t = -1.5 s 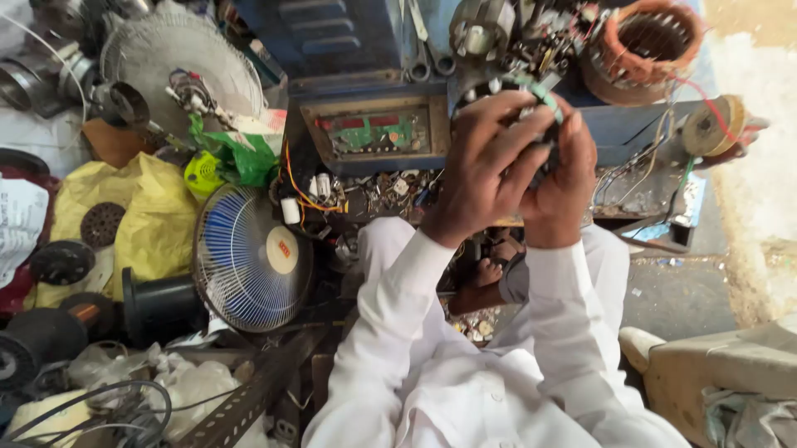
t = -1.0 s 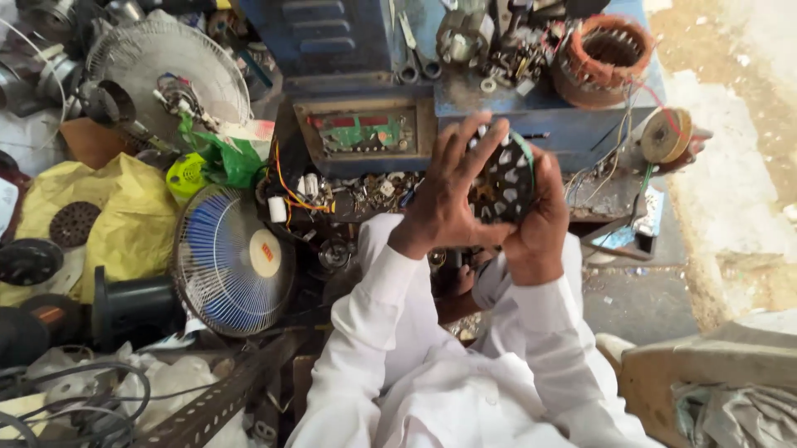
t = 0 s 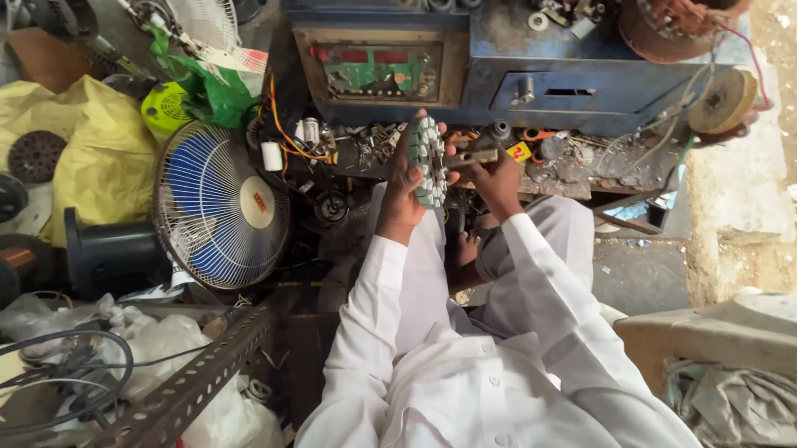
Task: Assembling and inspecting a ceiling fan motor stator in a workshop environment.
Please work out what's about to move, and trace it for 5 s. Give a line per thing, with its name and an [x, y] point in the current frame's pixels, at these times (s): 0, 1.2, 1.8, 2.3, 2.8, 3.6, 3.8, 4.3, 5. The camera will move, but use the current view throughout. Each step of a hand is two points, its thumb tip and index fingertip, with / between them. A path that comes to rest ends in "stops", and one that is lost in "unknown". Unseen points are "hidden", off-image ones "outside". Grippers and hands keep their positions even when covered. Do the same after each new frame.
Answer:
green-rimmed fan stator with shaft: [430, 162] [426, 186] [421, 184] [332, 205] [366, 245] [383, 239] [386, 251] [384, 238] [388, 251]
old copper-wound fan stator: [462, 142] [462, 142] [462, 142] [407, 149] [232, 122] [262, 99] [265, 97] [266, 94] [266, 101]
grey metal pipe: [501, 131] [513, 134] [529, 142] stops
left hand: [417, 172]/[421, 112] [419, 187]/[421, 151] [404, 182]/[414, 153] [294, 220]/[329, 180] [343, 252]/[372, 211] [362, 241]/[385, 216] [368, 240]/[388, 212] [364, 236]/[386, 213] [370, 240]/[394, 215]
right hand: [472, 163]/[481, 151] [493, 157]/[510, 154] [474, 156]/[479, 140] [426, 112]/[430, 126] [225, 93]/[234, 93] [267, 82]/[275, 57] [275, 91]/[283, 92] [284, 106]/[282, 104] [289, 117]/[289, 105]

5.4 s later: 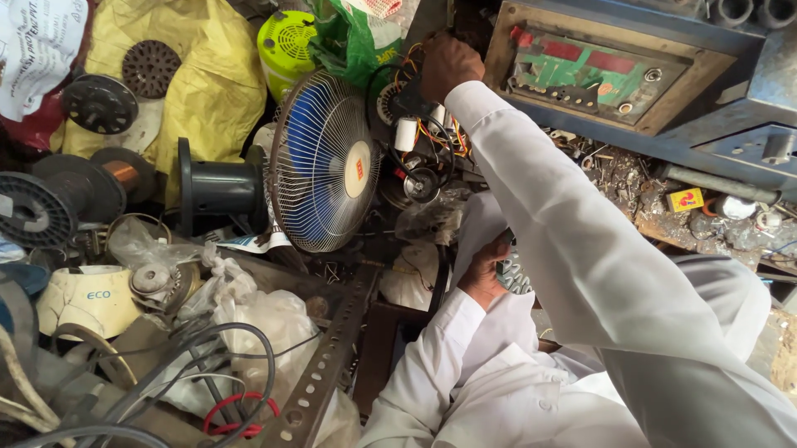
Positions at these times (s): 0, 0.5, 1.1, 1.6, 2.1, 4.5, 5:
green-rimmed fan stator with shaft: [514, 270] [520, 282] [522, 283] [526, 279] [563, 243] [677, 242] [654, 238]
old copper-wound fan stator: [418, 57] [435, 33] [424, 44] [433, 40] [475, 47] hidden hidden
left hand: [503, 249]/[531, 224] [512, 259]/[539, 235] [514, 260]/[544, 231] [516, 263]/[548, 233] [565, 257]/[583, 195] [679, 216]/[657, 224] [664, 206]/[635, 220]
right hand: [436, 80]/[430, 52] [427, 56]/[434, 56] [428, 60]/[433, 51] [440, 61]/[436, 52] [639, 190]/[641, 162] unknown

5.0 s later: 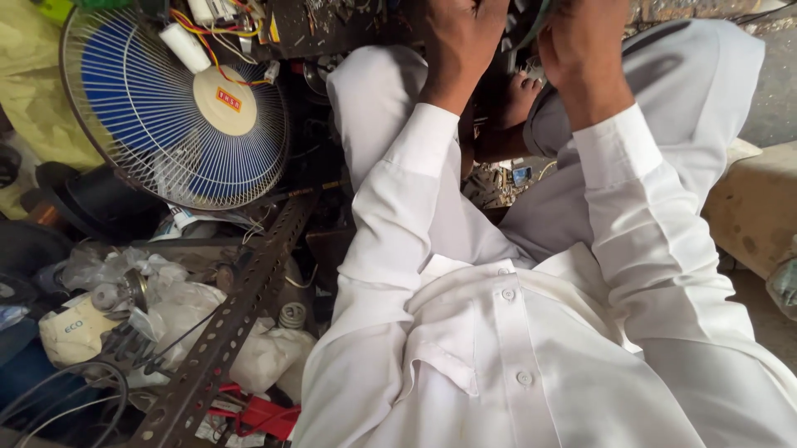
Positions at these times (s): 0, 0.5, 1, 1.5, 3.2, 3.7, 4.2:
green-rimmed fan stator with shaft: [523, 22] [523, 19] outside outside outside outside outside
left hand: outside/[482, 14] outside/[478, 15] [525, 50]/outside outside outside [548, 6]/outside outside

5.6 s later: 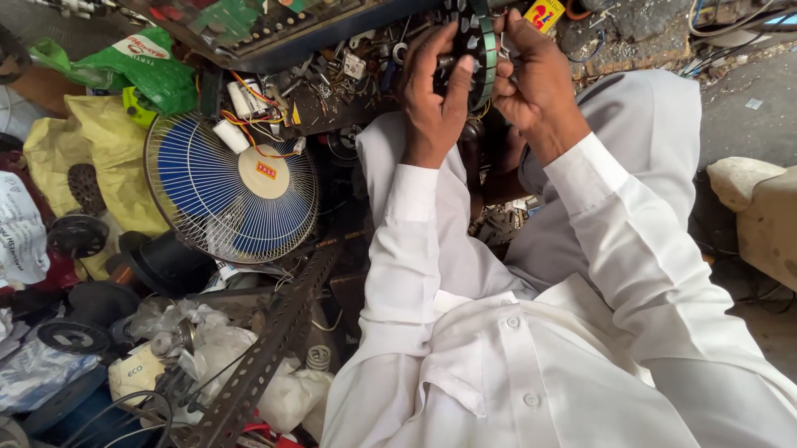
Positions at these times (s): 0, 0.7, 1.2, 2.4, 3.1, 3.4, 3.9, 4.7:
green-rimmed fan stator with shaft: [473, 52] hidden hidden hidden [495, 60] stops
bunch of white insulation paper pieces: hidden [558, 75] [554, 74] [545, 94] [541, 78] [537, 92] [532, 92] [542, 100]
left hand: [470, 61]/[452, 25] [554, 82]/[550, 51] [538, 76]/[536, 60] [533, 61]/[528, 47] [499, 103]/[496, 63] [486, 95]/[481, 64] [509, 86]/[516, 47] [492, 87]/[490, 82]
right hand: [518, 13]/[504, 29] [590, 42]/[565, 49] [583, 39]/[561, 36] [578, 46]/[557, 60] [515, 81]/[515, 88] [567, 45]/[533, 67] [569, 48]/[536, 63] [543, 54]/[531, 79]

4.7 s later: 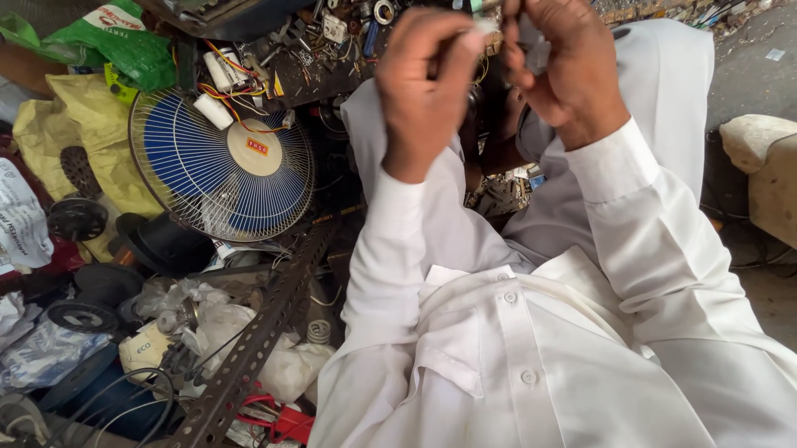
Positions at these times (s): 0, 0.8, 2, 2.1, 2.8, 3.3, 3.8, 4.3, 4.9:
green-rimmed fan stator with shaft: [479, 7] [445, 17] outside outside outside outside outside outside outside
left hand: [477, 39]/[474, 33] [419, 19]/outside outside outside [480, 57]/[470, 14] [486, 46]/outside outside outside outside
right hand: outside/[523, 29] [487, 11]/[492, 13] [476, 33]/outside [475, 33]/outside [488, 4]/[489, 2] [492, 14]/[492, 24] outside outside outside

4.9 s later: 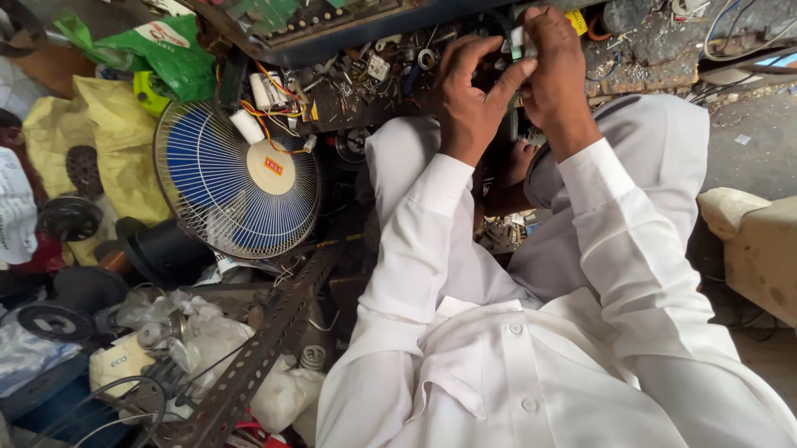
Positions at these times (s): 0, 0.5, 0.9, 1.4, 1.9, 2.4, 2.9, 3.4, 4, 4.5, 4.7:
green-rimmed fan stator with shaft: [503, 52] [504, 68] [488, 74] [486, 76] [477, 50] [505, 73] [511, 70] [512, 65] [514, 54] [505, 64] [502, 59]
bunch of white insulation paper pieces: hidden hidden hidden [536, 71] [551, 109] hidden hidden hidden hidden hidden hidden
left hand: [523, 66]/[500, 42] [501, 45]/[498, 33] [448, 56]/[438, 28] [429, 97]/[423, 87] [524, 102]/[525, 71] [499, 44]/[495, 37] [505, 49]/[502, 42] [517, 80]/[512, 42] [513, 54]/[513, 44] [526, 90]/[500, 38] [527, 79]/[500, 38]
right hand: [543, 14]/[529, 28] [530, 23]/[521, 29] [514, 40]/[518, 42] [542, 28]/[541, 44] [571, 60]/[547, 78] [524, 43]/[508, 38] [535, 29]/[524, 35] [541, 19]/[525, 28] [539, 36]/[526, 30] [532, 39]/[527, 37] [540, 44]/[526, 42]

